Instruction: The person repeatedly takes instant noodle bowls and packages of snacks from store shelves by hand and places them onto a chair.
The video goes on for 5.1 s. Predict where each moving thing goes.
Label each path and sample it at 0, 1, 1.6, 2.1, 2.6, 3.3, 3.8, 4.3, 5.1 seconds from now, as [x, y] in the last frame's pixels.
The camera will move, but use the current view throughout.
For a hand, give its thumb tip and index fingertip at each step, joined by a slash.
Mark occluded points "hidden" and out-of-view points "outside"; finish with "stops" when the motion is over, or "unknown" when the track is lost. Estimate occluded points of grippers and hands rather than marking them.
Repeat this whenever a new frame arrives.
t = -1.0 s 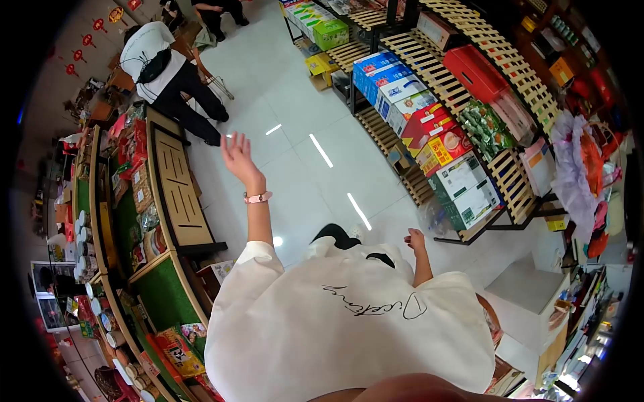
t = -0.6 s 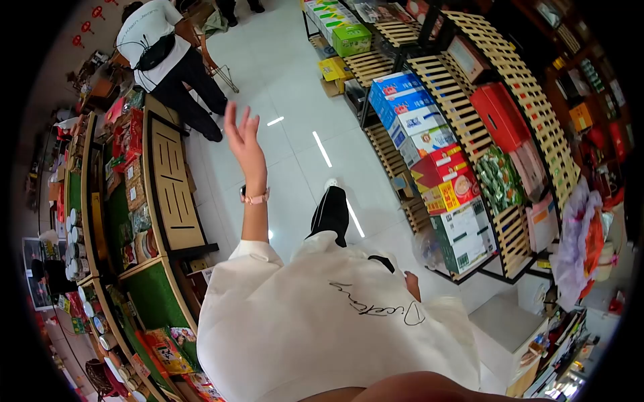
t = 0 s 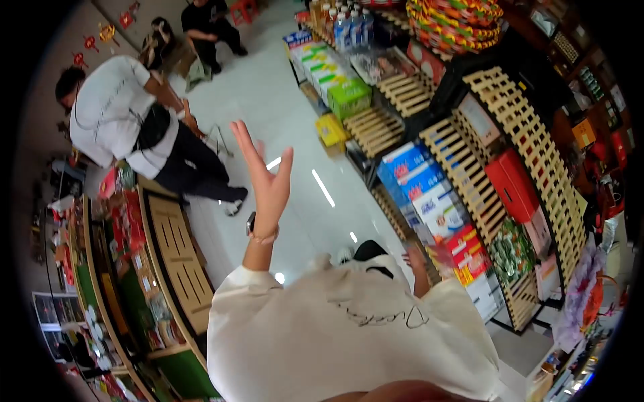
clear package of braised duck wings: [381, 66] [381, 66] [381, 67] [358, 78] [347, 160] [319, 288] [392, 374] [419, 384] outside
left hand: [282, 147]/[242, 122] [347, 71]/[349, 68] [363, 58]/[361, 64] [341, 75]/[343, 90] [318, 127]/[339, 137] [297, 242]/[312, 262] [386, 350]/[393, 354] [416, 373]/[417, 372] outside
right hand: [407, 245]/[406, 247] [383, 90]/[381, 100] [371, 84]/[378, 92] [326, 79]/[345, 80] [276, 165]/[296, 179] [281, 248]/[297, 272] [359, 352]/[368, 372] [392, 376]/[394, 380] outside

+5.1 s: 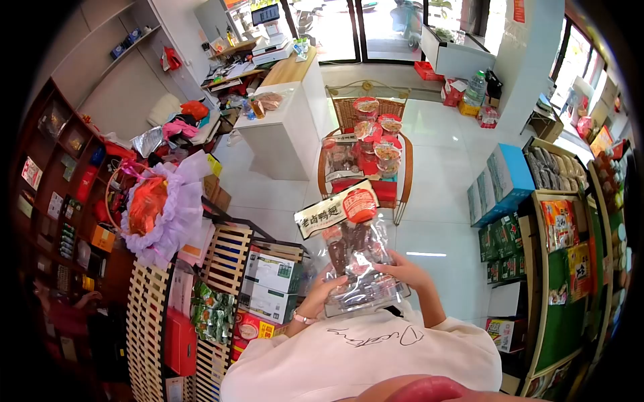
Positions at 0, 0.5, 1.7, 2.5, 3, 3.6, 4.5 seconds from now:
clear package of braised duck wings: [352, 248] [328, 167] [332, 140] [339, 148] stops
left hand: [346, 278]/[344, 267] [321, 178]/[321, 172] [328, 141]/[326, 145] [323, 147]/[321, 152] [308, 210]/[309, 213] [346, 226]/[348, 229] [424, 309]/[425, 307]
right hand: [377, 267]/[379, 255] [347, 170]/[351, 165] [336, 139]/[343, 142] [347, 152]/[350, 152] [351, 166]/[353, 171] [373, 194]/[376, 196] [361, 237]/[360, 237]

